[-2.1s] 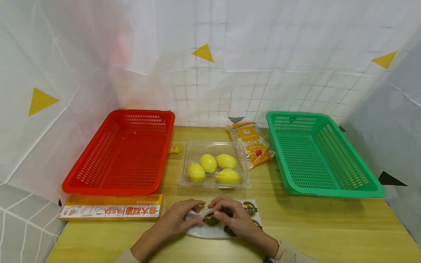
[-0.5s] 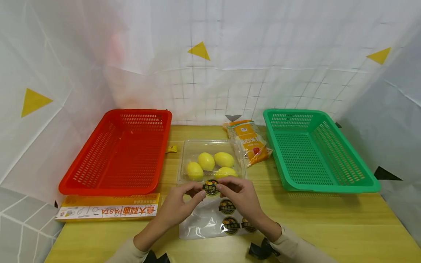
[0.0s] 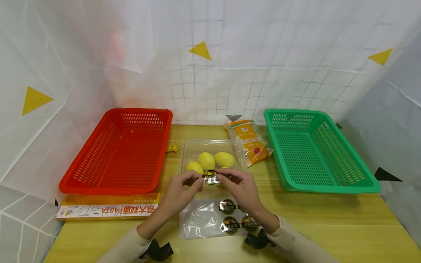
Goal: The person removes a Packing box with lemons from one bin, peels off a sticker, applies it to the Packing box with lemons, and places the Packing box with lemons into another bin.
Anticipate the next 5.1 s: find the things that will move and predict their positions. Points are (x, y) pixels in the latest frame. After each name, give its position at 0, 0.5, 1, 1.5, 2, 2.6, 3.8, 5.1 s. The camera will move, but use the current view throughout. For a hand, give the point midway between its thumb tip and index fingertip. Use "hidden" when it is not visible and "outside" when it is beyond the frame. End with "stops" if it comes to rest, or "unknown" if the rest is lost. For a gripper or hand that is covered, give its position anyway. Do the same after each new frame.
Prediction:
round black and gold sticker: (210, 177) (215, 166) (216, 158) (216, 155) (217, 152) (215, 150) (211, 153) (211, 153)
left hand: (208, 183) (212, 172) (215, 164) (215, 161) (214, 156) (212, 150) (209, 153) (212, 155)
right hand: (221, 175) (225, 164) (227, 156) (227, 151) (227, 150) (226, 147) (221, 151) (221, 151)

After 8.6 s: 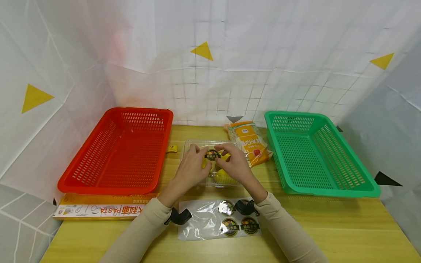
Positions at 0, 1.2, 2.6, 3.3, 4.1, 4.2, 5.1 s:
left hand: (213, 155) (214, 155) (211, 151) (203, 147) (196, 155) (195, 155) (191, 167)
right hand: (220, 153) (220, 155) (233, 144) (237, 142) (241, 145) stops

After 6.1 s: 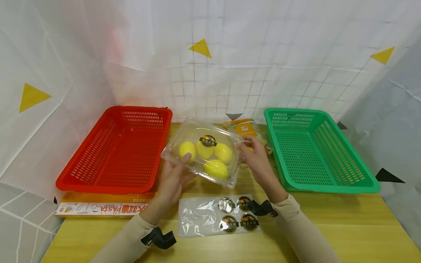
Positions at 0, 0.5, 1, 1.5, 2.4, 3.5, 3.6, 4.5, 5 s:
clear plastic box of lemons: (205, 153) (202, 152) (202, 150) (199, 148) (201, 147) (205, 146) (206, 145) (226, 145) (239, 144)
round black and gold sticker: (208, 141) (206, 140) (206, 138) (202, 135) (205, 135) (209, 133) (210, 133) (231, 132) (242, 130)
left hand: (188, 149) (183, 149) (188, 146) (184, 144) (185, 142) (189, 139) (188, 138) (209, 136) (220, 134)
right hand: (243, 141) (242, 143) (251, 143) (299, 145) (370, 158) (370, 165) stops

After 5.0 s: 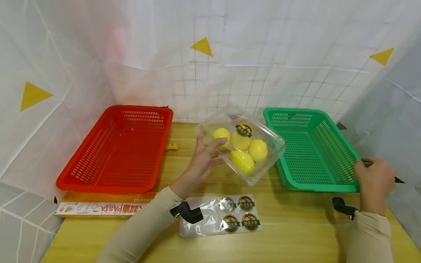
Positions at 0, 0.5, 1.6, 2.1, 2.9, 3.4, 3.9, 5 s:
clear plastic box of lemons: (240, 144) (252, 140) (261, 139) (267, 140) (272, 137) (285, 133) (301, 133) (315, 138)
round black and gold sticker: (243, 130) (255, 126) (264, 126) (267, 127) (273, 123) (286, 120) (301, 119) (319, 126)
left hand: (220, 134) (231, 130) (241, 125) (246, 132) (250, 128) (267, 125) (278, 123) (301, 137)

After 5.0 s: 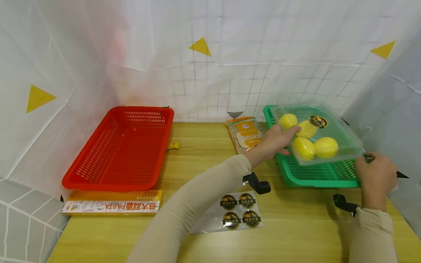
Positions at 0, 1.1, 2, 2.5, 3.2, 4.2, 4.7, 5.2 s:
clear plastic box of lemons: (314, 134) (314, 138) (315, 143) (315, 144) (315, 147) hidden hidden hidden
round black and gold sticker: (318, 121) (319, 130) (320, 136) (319, 136) (319, 140) hidden hidden hidden

